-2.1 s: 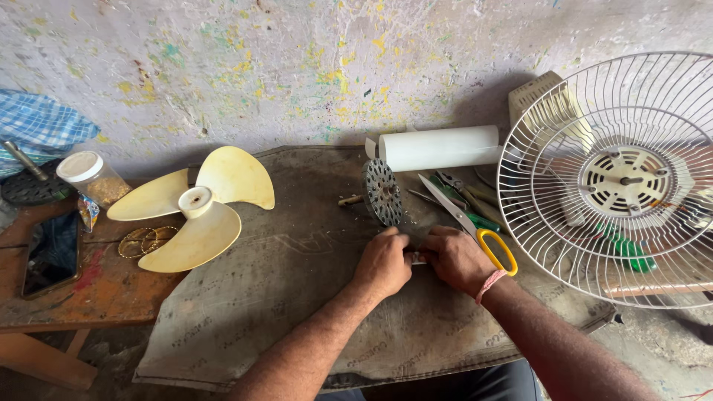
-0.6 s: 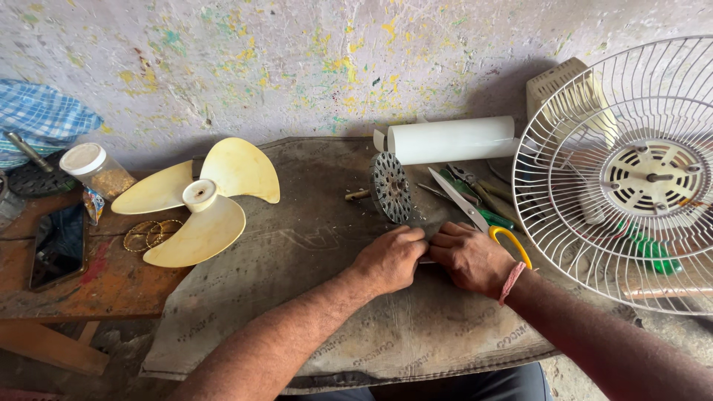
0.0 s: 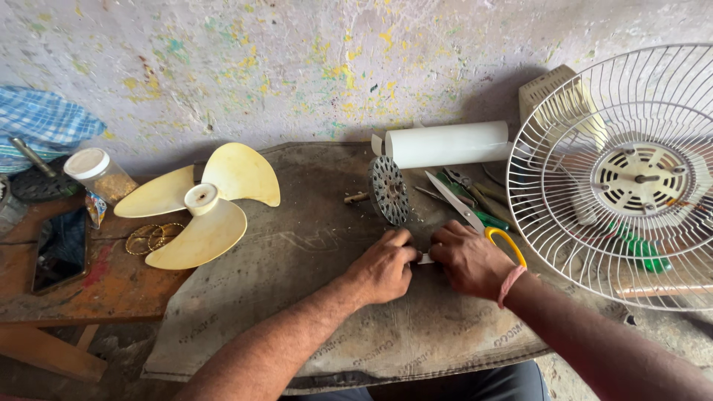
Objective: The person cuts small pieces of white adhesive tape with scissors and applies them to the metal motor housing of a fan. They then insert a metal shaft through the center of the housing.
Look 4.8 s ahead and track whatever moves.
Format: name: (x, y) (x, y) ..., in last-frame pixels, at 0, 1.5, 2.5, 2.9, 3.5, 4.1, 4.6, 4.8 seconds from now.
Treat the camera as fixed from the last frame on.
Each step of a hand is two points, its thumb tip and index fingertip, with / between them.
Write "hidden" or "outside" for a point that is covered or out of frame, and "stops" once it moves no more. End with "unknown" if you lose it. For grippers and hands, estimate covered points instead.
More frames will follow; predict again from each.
yellow-handled scissors: (477, 223) (537, 287) (522, 284) (521, 286) (513, 278) (516, 276) (516, 283) (517, 283)
left hand: (402, 267)/(411, 261) (429, 264)/(418, 254) (430, 262)/(416, 257) (430, 264)/(416, 258) (427, 274)/(420, 249) (407, 262)/(427, 224) (408, 267)/(420, 230) (408, 264)/(420, 232)
right hand: (445, 261)/(436, 258) (448, 249)/(456, 247) (438, 250)/(443, 250) (438, 247)/(443, 245) (439, 260)/(433, 246) (452, 268)/(430, 247) (448, 273)/(432, 254) (449, 273)/(432, 255)

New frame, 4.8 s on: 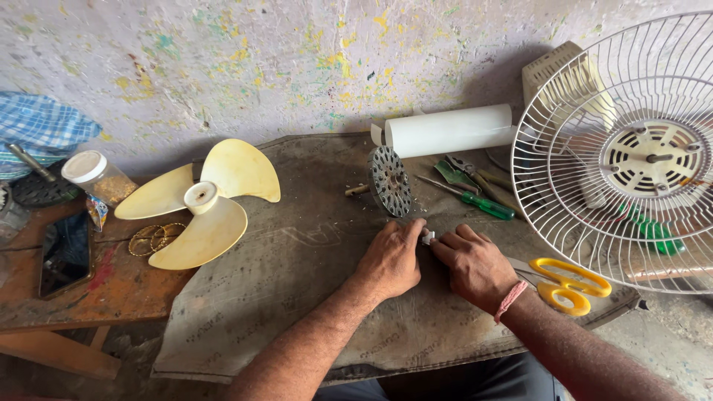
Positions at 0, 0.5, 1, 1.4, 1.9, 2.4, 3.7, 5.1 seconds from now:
yellow-handled scissors: (522, 270) (526, 265) (521, 257) (470, 236) (443, 238) stops
small folded white tape piece: (428, 236) (429, 239) (407, 228) (383, 215) (412, 168) (391, 141) (386, 150) hidden
left hand: (409, 255)/(421, 222) (417, 238)/(424, 219) (426, 223)/(430, 217) (382, 227)/(382, 223) (393, 193)/(402, 177) (387, 144)/(388, 139) (380, 148)/(385, 136) (392, 152)/(409, 144)
right hand: (451, 263)/(434, 245) (458, 267)/(433, 250) (451, 269)/(431, 261) (402, 245)/(397, 234) (418, 169)/(418, 175) (398, 144)/(401, 141) (389, 160)/(391, 148) (393, 191)/(394, 182)

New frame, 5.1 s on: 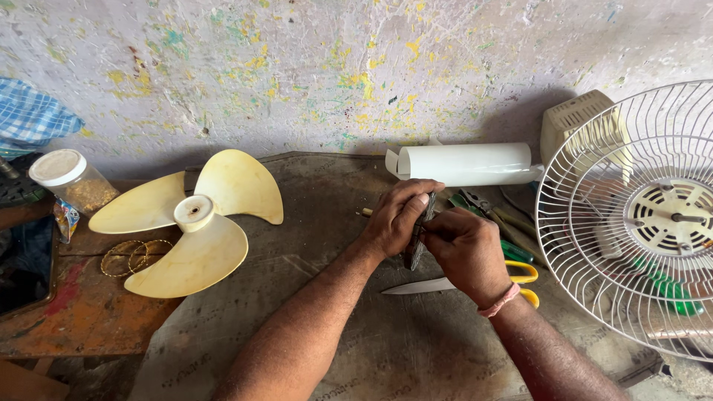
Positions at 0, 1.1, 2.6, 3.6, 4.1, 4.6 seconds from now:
slotted metal motor core with shaft: (419, 232) (418, 231) (427, 233) (440, 229) (439, 225) (420, 213)
left hand: (426, 195)/(441, 186) (425, 195)/(439, 184) (435, 198)/(428, 159) (438, 252)/(434, 228) (433, 245)/(431, 222) (405, 204)/(406, 201)
right hand: (423, 237)/(426, 228) (432, 238)/(434, 231) (412, 278)/(436, 194) (441, 261)/(457, 192) (449, 232)/(454, 190) (425, 232)/(440, 183)

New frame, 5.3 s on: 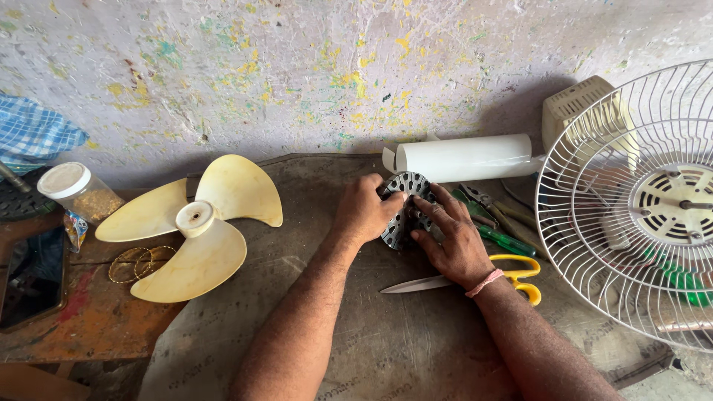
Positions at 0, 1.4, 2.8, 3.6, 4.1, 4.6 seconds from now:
slotted metal motor core with shaft: (405, 211) (407, 214) (404, 222) (376, 207) stops
left hand: (404, 195)/(388, 197) (399, 198)/(383, 200) (405, 191)/(390, 195) (358, 171)/(351, 183) (368, 142)/(368, 145) (379, 155)/(375, 166)
right hand: (415, 236)/(416, 198) (417, 242)/(417, 199) (438, 230)/(434, 198) (431, 227)/(435, 206) (429, 227)/(433, 209) (431, 229)/(433, 213)

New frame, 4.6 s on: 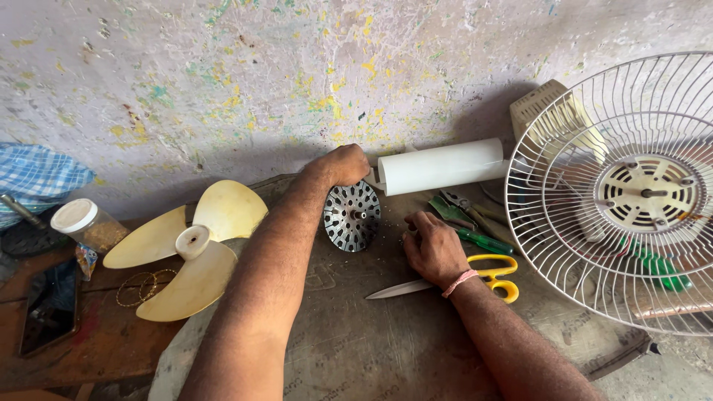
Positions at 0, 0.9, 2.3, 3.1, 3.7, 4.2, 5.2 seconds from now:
yellow-handled scissors: (435, 283) (440, 280) (424, 224) (419, 223) stops
curled white tape strip: (371, 176) (401, 188) (370, 133) (389, 152) (392, 153) stops
left hand: (359, 170)/(357, 180) (392, 200)/(388, 194) (361, 143)/(355, 129) (381, 159)/(376, 146) (382, 160)/(378, 147) (382, 160)/(379, 147) (385, 162)/(378, 154)
right hand: (407, 237)/(409, 222) (465, 261)/(457, 253) (437, 274)/(422, 232) stops

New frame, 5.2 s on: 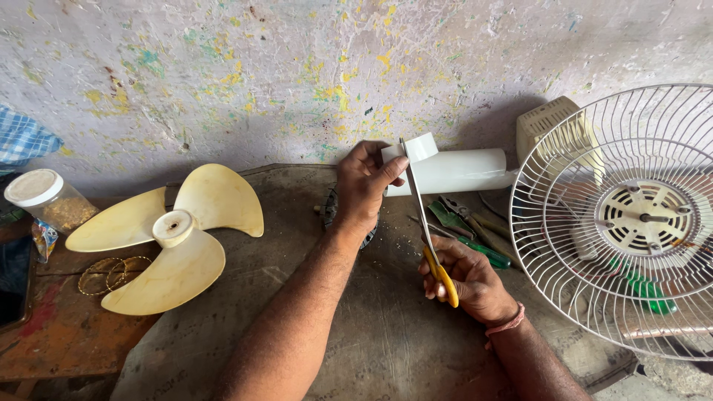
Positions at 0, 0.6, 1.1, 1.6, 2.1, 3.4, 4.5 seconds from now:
yellow-handled scissors: (424, 225) (422, 229) (433, 227) (473, 205) (434, 234) (427, 227) (427, 228)
curled white tape strip: (413, 150) (420, 154) (435, 146) (384, 197) (376, 134) (412, 152) (411, 155)
left hand: (401, 160)/(394, 151) (397, 161)/(393, 154) (390, 158)/(387, 153) (413, 249)/(413, 238) (370, 141)/(362, 121) (398, 159)/(394, 147) (398, 160)/(395, 149)
right hand: (439, 280)/(427, 239) (438, 282)/(425, 242) (451, 278)/(438, 239) (470, 255)/(469, 219) (461, 292)/(438, 243) (445, 280)/(431, 238) (444, 285)/(431, 239)

